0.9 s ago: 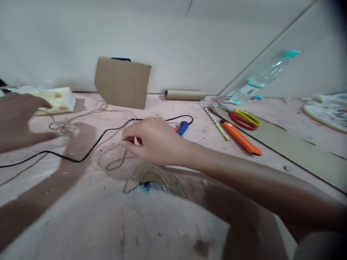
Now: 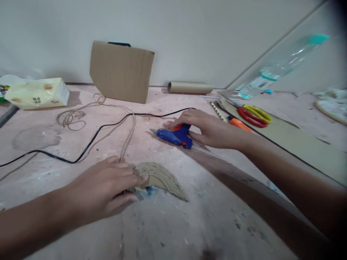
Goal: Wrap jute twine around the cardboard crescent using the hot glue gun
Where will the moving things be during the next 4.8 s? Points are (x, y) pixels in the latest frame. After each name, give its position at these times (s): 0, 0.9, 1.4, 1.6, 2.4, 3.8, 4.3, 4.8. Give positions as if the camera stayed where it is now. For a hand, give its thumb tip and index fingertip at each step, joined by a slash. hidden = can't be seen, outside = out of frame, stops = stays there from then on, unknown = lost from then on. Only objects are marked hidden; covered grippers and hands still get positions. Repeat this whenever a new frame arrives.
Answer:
blue hot glue gun: (176, 136) (188, 131) (207, 175) (203, 185) (202, 209) (202, 210) (199, 206) (197, 202)
twine-covered cardboard crescent: (157, 177) (155, 179) (147, 173) (146, 174) hidden (147, 174) stops
left hand: (138, 196)/(148, 187) (133, 198)/(147, 198) (134, 198)/(139, 198) (127, 208)/(133, 205) unknown
right hand: (185, 133)/(171, 131) (189, 134)/(195, 135) (188, 170)/(183, 162) (183, 175)/(182, 171) (176, 182)/(182, 189) (173, 181)/(182, 189) (173, 180)/(181, 187) (176, 179)/(180, 184)

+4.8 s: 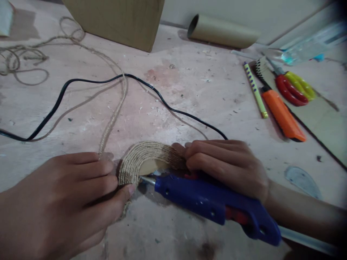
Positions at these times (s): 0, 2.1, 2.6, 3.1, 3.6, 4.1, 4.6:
blue hot glue gun: (216, 203) (215, 188) (225, 172) (214, 103) (204, 103) stops
twine-covered cardboard crescent: (144, 155) (141, 157) (134, 155) (124, 153) (120, 166) (116, 159) (121, 181)
right hand: (188, 169)/(189, 173) (184, 159)/(195, 168) (182, 167)/(196, 165) (211, 101)/(194, 88) (144, 210)/(147, 194) (143, 198)/(141, 201) (131, 190)/(140, 193)

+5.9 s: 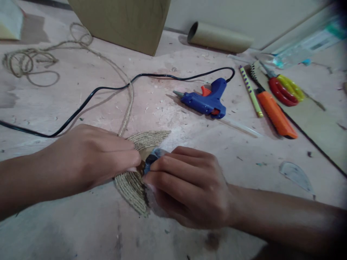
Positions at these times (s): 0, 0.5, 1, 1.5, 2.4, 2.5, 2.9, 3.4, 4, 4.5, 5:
twine-covered cardboard crescent: (133, 176) (132, 176) (132, 175) (137, 162) (148, 187) (147, 186) (144, 186) stops
loose jute twine: (88, 49) (87, 49) (88, 49) (87, 51) (95, 49) (94, 49) (94, 50) (95, 51) (93, 49) stops
left hand: (134, 158)/(114, 174) (134, 155)/(112, 174) (138, 161)/(116, 173) (134, 158)/(121, 163) unknown
right hand: (152, 180)/(146, 183) (143, 188)/(145, 184) (131, 205)/(146, 192) (142, 197)/(151, 182) (184, 188)/(170, 183) (184, 186)/(169, 181) (164, 196)/(161, 184) (165, 195)/(160, 183) (167, 192)/(157, 187) (167, 190)/(155, 188) (167, 194)/(150, 185)

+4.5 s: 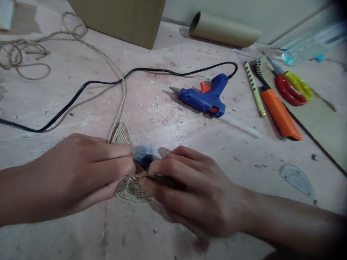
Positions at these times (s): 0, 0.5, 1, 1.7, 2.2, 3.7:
blue hot glue gun: (205, 100) (205, 100) (205, 100) (205, 100) (205, 100) (261, 150)
loose jute twine: (81, 40) (78, 38) (77, 37) (80, 38) (82, 35) (77, 20)
left hand: (122, 169)/(126, 179) (121, 169)/(123, 183) (125, 168)/(123, 181) (126, 169)/(120, 181) (127, 171)/(119, 182) (125, 182)/(139, 181)
right hand: (156, 189)/(145, 185) (155, 192)/(139, 183) (156, 192)/(137, 180) (150, 197)/(147, 179) (149, 196)/(154, 183) (240, 161)/(204, 149)

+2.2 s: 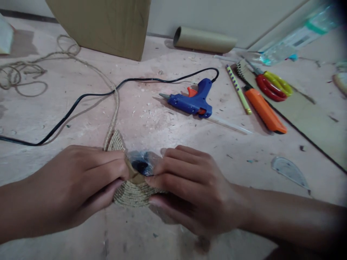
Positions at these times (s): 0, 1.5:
blue hot glue gun: (193, 103) (238, 146)
loose jute twine: (76, 58) (71, 47)
left hand: (123, 176)/(117, 188) (123, 188)/(136, 186)
right hand: (146, 199)/(151, 187) (221, 158)/(193, 149)

